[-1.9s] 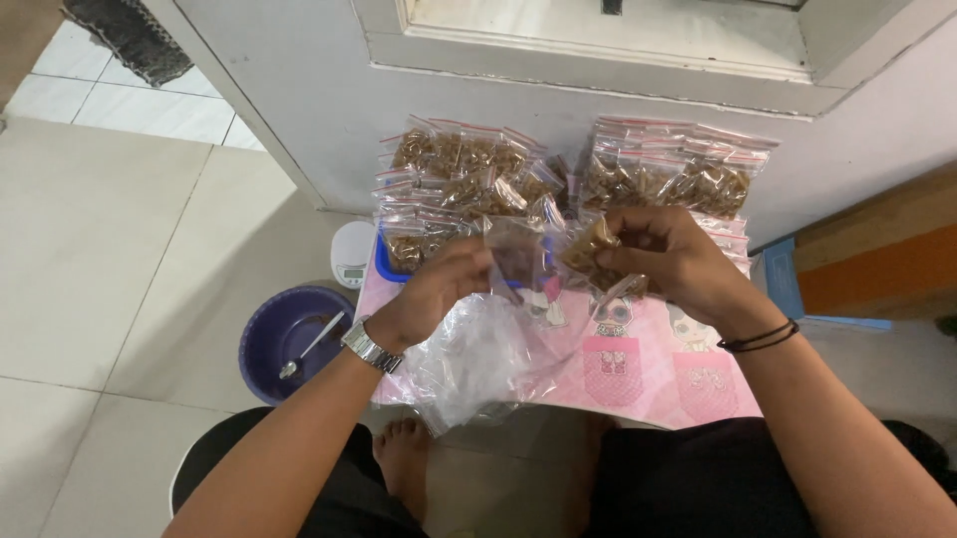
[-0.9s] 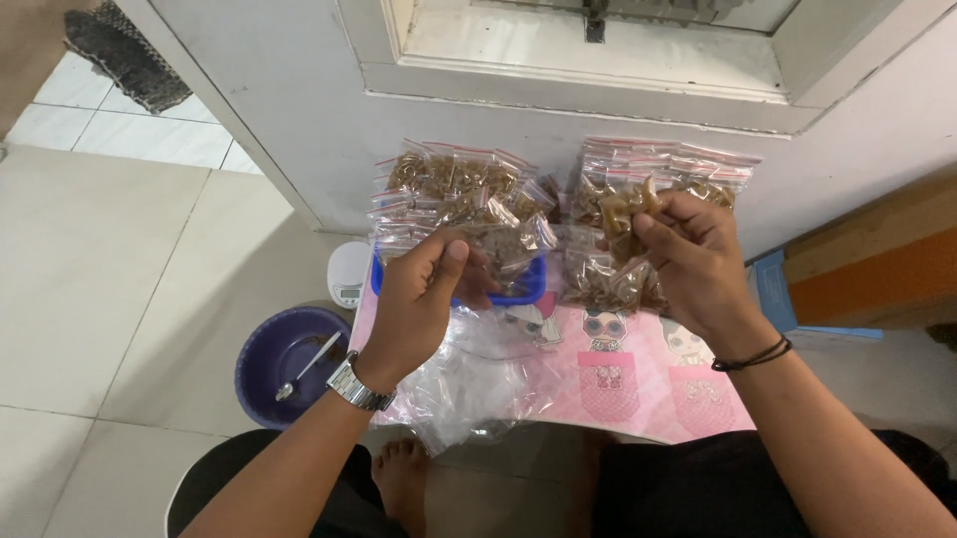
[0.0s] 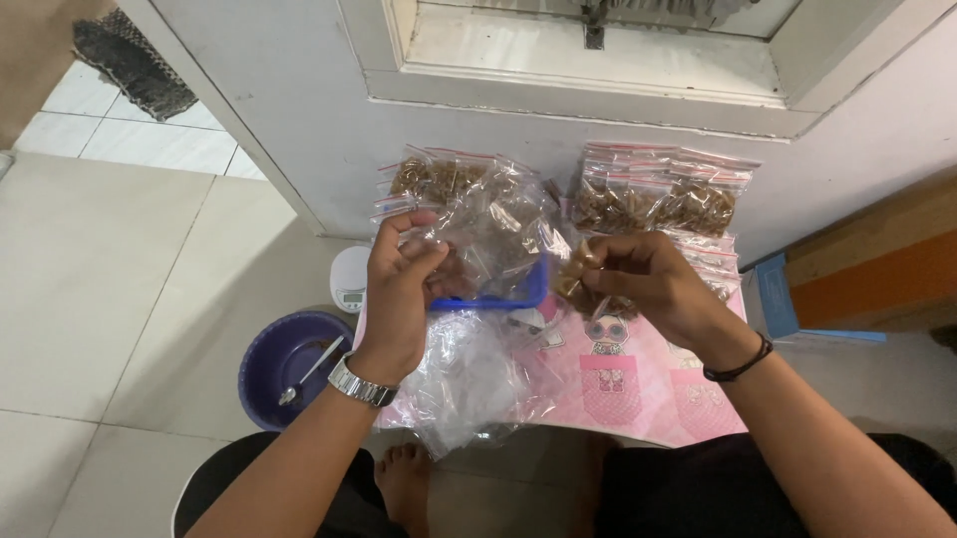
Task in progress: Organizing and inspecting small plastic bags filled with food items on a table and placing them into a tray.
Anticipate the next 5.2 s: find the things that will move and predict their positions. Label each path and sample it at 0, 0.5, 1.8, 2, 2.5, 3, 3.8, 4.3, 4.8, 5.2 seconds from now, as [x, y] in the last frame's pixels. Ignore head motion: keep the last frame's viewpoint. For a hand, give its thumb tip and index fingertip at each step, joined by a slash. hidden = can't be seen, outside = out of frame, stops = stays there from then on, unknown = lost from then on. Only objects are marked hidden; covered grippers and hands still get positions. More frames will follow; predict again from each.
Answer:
larger clear zip bag: [490, 232] [529, 344] [538, 326] [538, 347] [538, 357] [541, 367] [538, 378] [540, 399] [548, 388] [547, 389]
small packet of brown food: [580, 276] [578, 341] [588, 312] [583, 327] [575, 333] [573, 321] [535, 338] [521, 370] [529, 359] [524, 367]
left hand: [440, 245]/[435, 220] [553, 356]/[546, 325] [538, 315]/[525, 312] [553, 329]/[536, 319] [561, 338]/[551, 311] [556, 337]/[552, 315] [553, 339]/[549, 351] [546, 319]/[548, 345] [559, 360]/[549, 367] [549, 368]/[543, 367]
right hand: [580, 284]/[582, 294] [573, 351]/[564, 345] [594, 319]/[583, 299] [587, 340]/[561, 309] [575, 345]/[546, 300] [570, 326]/[563, 269] [548, 320]/[548, 307] [542, 349]/[539, 328] [563, 328]/[549, 315] [548, 344]/[526, 328]

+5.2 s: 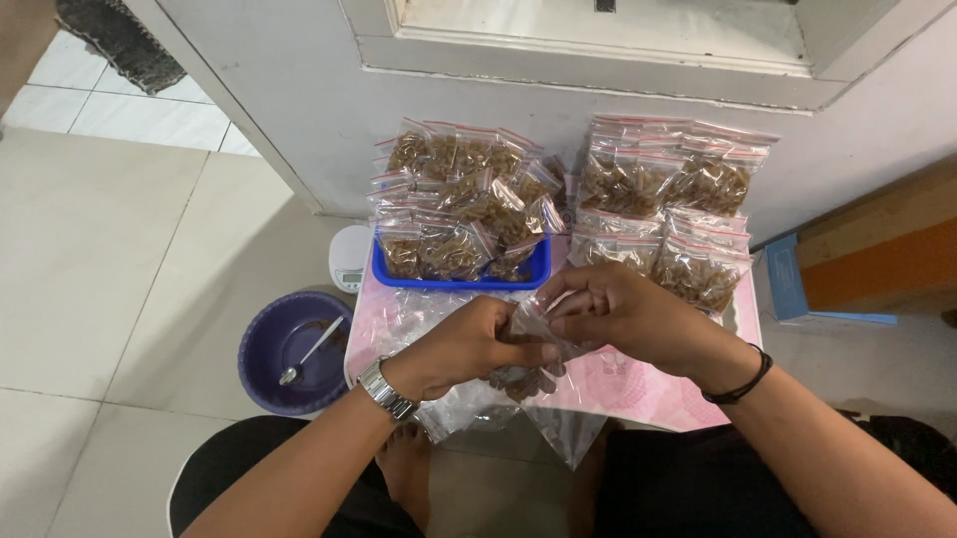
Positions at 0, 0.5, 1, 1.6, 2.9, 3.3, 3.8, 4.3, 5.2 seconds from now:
larger clear zip bag: [550, 374] [530, 312] [476, 225] [453, 220] [497, 305] [497, 312] [507, 322] [531, 348] [532, 324]
small packet of brown food: [526, 351] [515, 330] [447, 260] [424, 251] [487, 307] [486, 309] [493, 304] [501, 323] hidden
small packet of brown food: hidden hidden hidden hidden [601, 260] [586, 274] [562, 302] [554, 324] [529, 318]
left hand: [553, 352]/[546, 350] [541, 331]/[547, 330] [472, 247]/[475, 235] [439, 236]/[442, 230] [516, 343]/[518, 256] [520, 338]/[523, 266] [527, 329]/[523, 287] [538, 341]/[541, 293] [540, 351]/[538, 262]
right hand: [552, 328]/[529, 310] [578, 254]/[571, 234] [586, 217]/[584, 199] [530, 267]/[530, 234] [589, 269]/[598, 256] [576, 282]/[585, 269] [555, 309]/[549, 287] [562, 319]/[528, 302] [573, 291]/[539, 267]

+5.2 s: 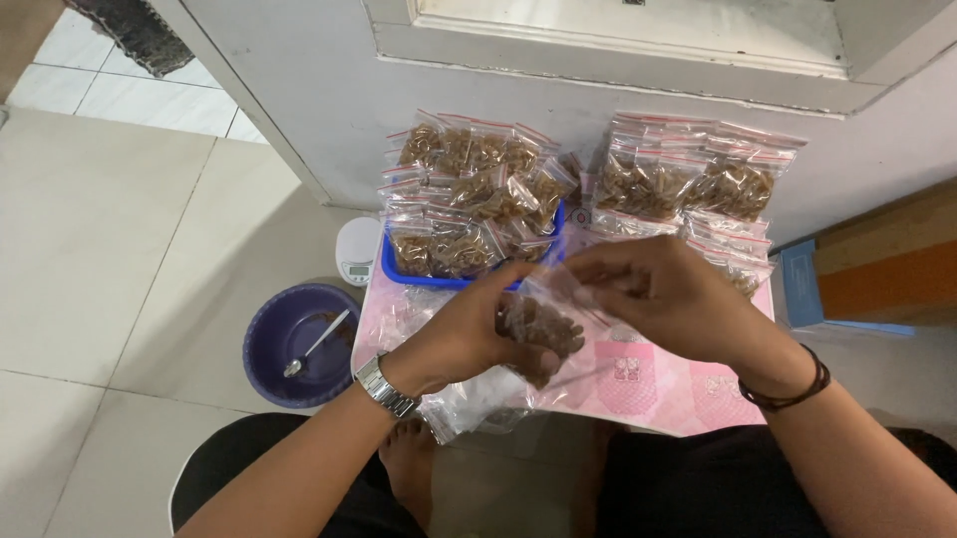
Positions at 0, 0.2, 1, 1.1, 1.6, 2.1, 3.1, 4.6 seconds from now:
larger clear zip bag: [550, 332] [530, 269] [509, 252] [513, 252] [531, 242] [548, 273] [521, 258] [442, 211]
small packet of brown food: [547, 326] [526, 292] hidden hidden hidden hidden hidden hidden
left hand: [559, 362]/[557, 267] [547, 324]/[535, 245] [504, 261]/[506, 237] [515, 265]/[513, 242] [536, 287]/[540, 266] [560, 319]/[554, 281] [559, 319]/[574, 303] [373, 206]/[381, 224]
right hand: [594, 300]/[559, 273] [651, 206]/[655, 187] [548, 295]/[551, 267] [553, 299]/[555, 277] [563, 291]/[569, 269] [568, 265]/[560, 255] [590, 252]/[576, 274] [553, 257]/[533, 248]

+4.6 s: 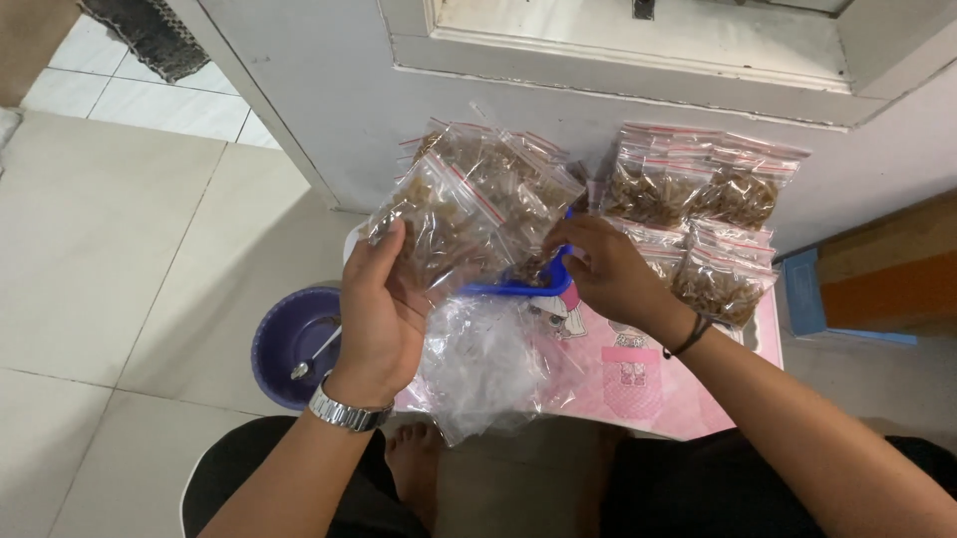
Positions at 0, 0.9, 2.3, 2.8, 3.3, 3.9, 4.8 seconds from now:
larger clear zip bag: [464, 217] [494, 237] [511, 280] [527, 290] [526, 292] [536, 299] [550, 304]
small packet of brown food: hidden hidden [636, 275] [597, 318] [603, 315] [604, 316] [590, 333]
left hand: [398, 211]/[404, 229] [456, 239]/[453, 233] [490, 261]/[464, 296] [510, 278]/[510, 262] [506, 281]/[511, 271] [518, 294]/[519, 269] [529, 287]/[534, 287]
right hand: [565, 263]/[545, 254] [566, 260]/[574, 237] [642, 245]/[637, 215] [604, 308]/[597, 277] [595, 328]/[584, 296] [591, 315]/[590, 295] [610, 323]/[592, 311]

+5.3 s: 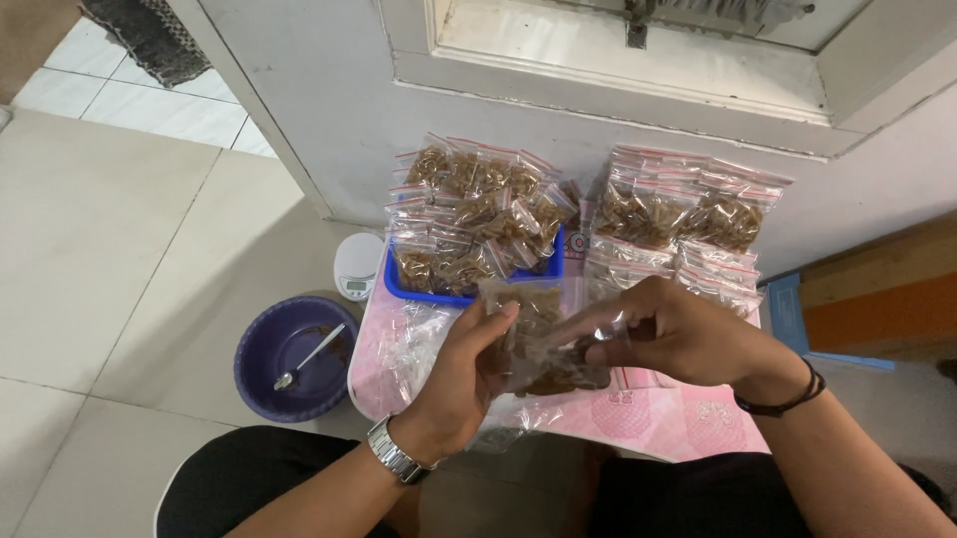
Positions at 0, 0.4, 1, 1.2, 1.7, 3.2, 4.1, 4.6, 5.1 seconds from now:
larger clear zip bag: [550, 336] [553, 351] [542, 321] [539, 313] [532, 306] [544, 315] [570, 286] [571, 331] [576, 332]
small packet of brown food: [561, 362] [547, 376] [536, 352] [537, 343] [535, 346] [556, 358] hidden hidden hidden
left hand: [516, 309]/[518, 312] [525, 314]/[534, 296] [521, 335]/[513, 277] [523, 338]/[511, 272] [532, 334]/[504, 271] [556, 352]/[540, 298] [526, 321]/[519, 267] [521, 278]/[537, 275] [507, 279]/[527, 251]
right hand: [587, 356]/[550, 341] [580, 365]/[541, 360] [582, 349]/[534, 324] [572, 338]/[540, 320] [575, 323]/[571, 307] [576, 322]/[572, 302] [613, 291]/[613, 286] [632, 285]/[598, 290] [655, 282]/[606, 260]

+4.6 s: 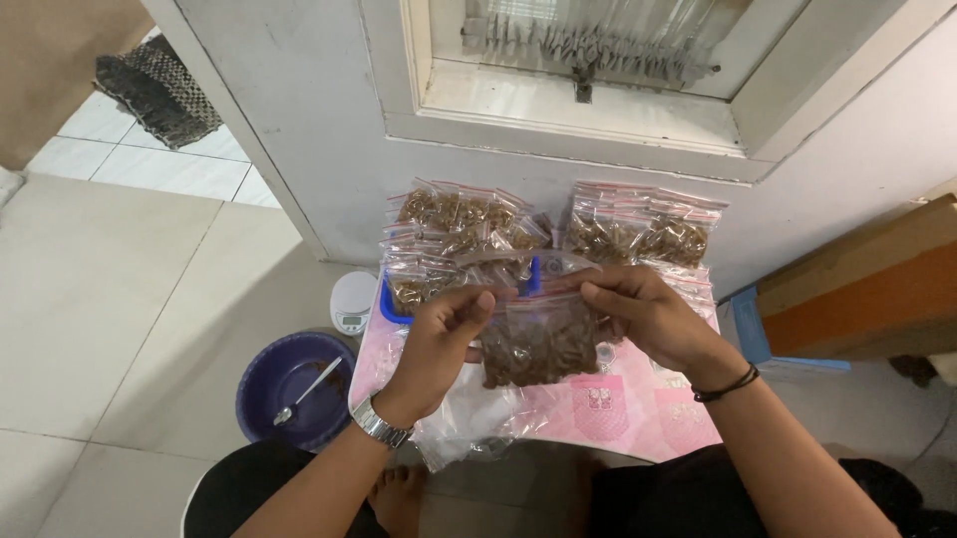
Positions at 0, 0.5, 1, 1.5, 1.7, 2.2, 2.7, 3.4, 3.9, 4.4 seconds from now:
larger clear zip bag: [538, 326] [542, 326] [546, 336] [554, 331] [548, 329] [547, 328] [558, 305] [540, 321] [554, 320] [546, 320]
left hand: [495, 283]/[510, 283] [483, 284]/[498, 263] [480, 302]/[490, 298] [504, 321]/[490, 303] [501, 318]/[490, 298] [512, 312]/[519, 306] [543, 345]/[534, 303] [520, 321]/[507, 332] [520, 314]/[514, 289] [523, 315]/[522, 329]
right hand: [584, 285]/[559, 292] [602, 282]/[563, 267] [617, 293]/[586, 301] [591, 320]/[597, 264] [594, 313]/[587, 298] [595, 314]/[598, 310] [591, 306]/[594, 297] [591, 315]/[592, 274] [588, 313]/[588, 316] [591, 313]/[591, 321]

